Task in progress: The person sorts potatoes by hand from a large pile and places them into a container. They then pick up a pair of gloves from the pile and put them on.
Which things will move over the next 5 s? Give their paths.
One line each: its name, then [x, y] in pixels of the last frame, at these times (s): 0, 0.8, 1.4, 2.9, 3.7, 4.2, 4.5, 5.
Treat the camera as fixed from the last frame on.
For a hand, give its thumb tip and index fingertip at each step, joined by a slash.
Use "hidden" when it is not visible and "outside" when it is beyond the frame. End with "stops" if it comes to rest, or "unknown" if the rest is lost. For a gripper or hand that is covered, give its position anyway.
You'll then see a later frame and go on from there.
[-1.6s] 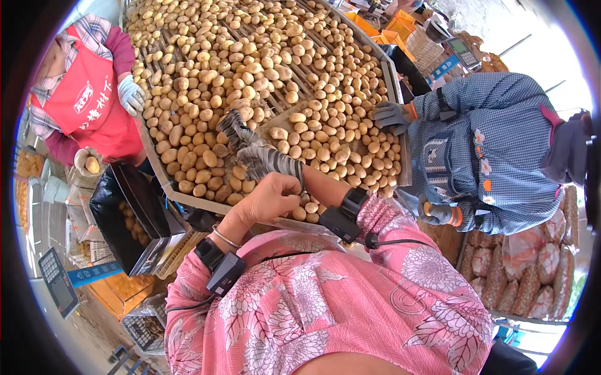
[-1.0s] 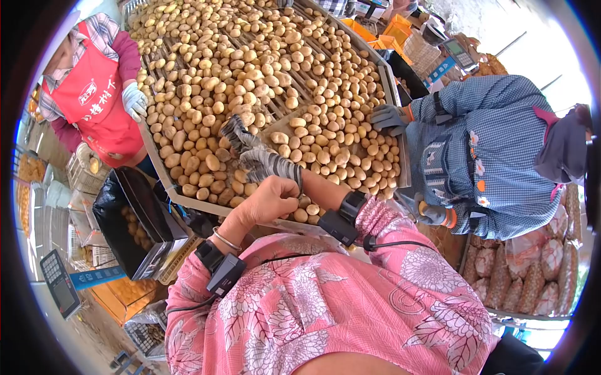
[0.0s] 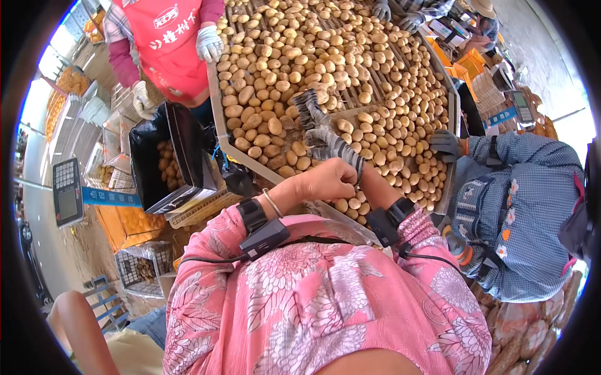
left hand: [349, 191]/[342, 192] [340, 186]/[335, 188] [334, 168]/[336, 167] [320, 181]/[322, 176] [321, 186]/[323, 182] [319, 190]/[324, 185] stops
right hand: [318, 143]/[308, 134] [306, 139]/[299, 132] [306, 135]/[303, 126] [308, 136]/[306, 126] [309, 139]/[309, 128] stops

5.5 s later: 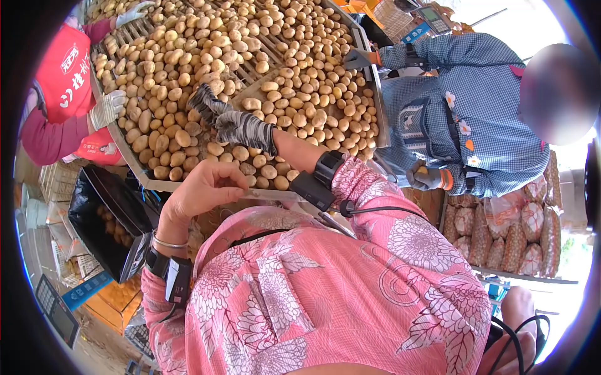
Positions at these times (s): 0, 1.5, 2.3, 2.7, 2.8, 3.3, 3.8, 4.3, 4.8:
left hand: [242, 195]/[246, 190] [240, 197]/[245, 193] [240, 202]/[246, 199] [240, 202]/[246, 199] [240, 203]/[246, 199] [245, 205]/[250, 201] [246, 206]/[252, 203] [244, 207]/[248, 203] [243, 205]/[246, 201]

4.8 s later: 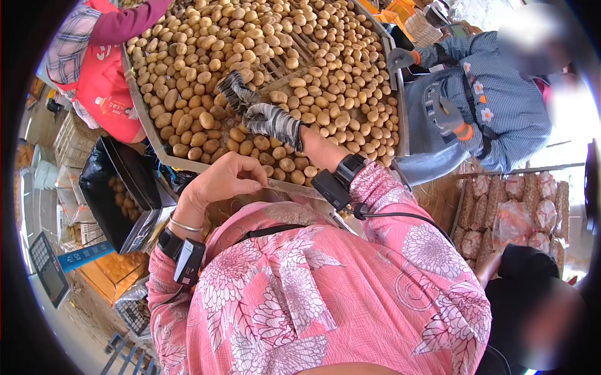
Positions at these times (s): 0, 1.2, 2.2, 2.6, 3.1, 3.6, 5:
grey and black striped work glove: [237, 93] [235, 94] [230, 131] [239, 135] [251, 142] [231, 136] [204, 118]
left hand: [259, 189]/[263, 185] [236, 172]/[237, 172] [207, 133]/[206, 134] [219, 141]/[218, 145] [229, 145]/[234, 145] [205, 141]/[209, 144] [175, 145]/[181, 145]
right hand: [247, 129]/[247, 121] [247, 96]/[248, 88] [257, 121]/[255, 121] [264, 122]/[260, 118] [274, 134]/[269, 128] [248, 117]/[244, 114] [269, 136]/[264, 129]

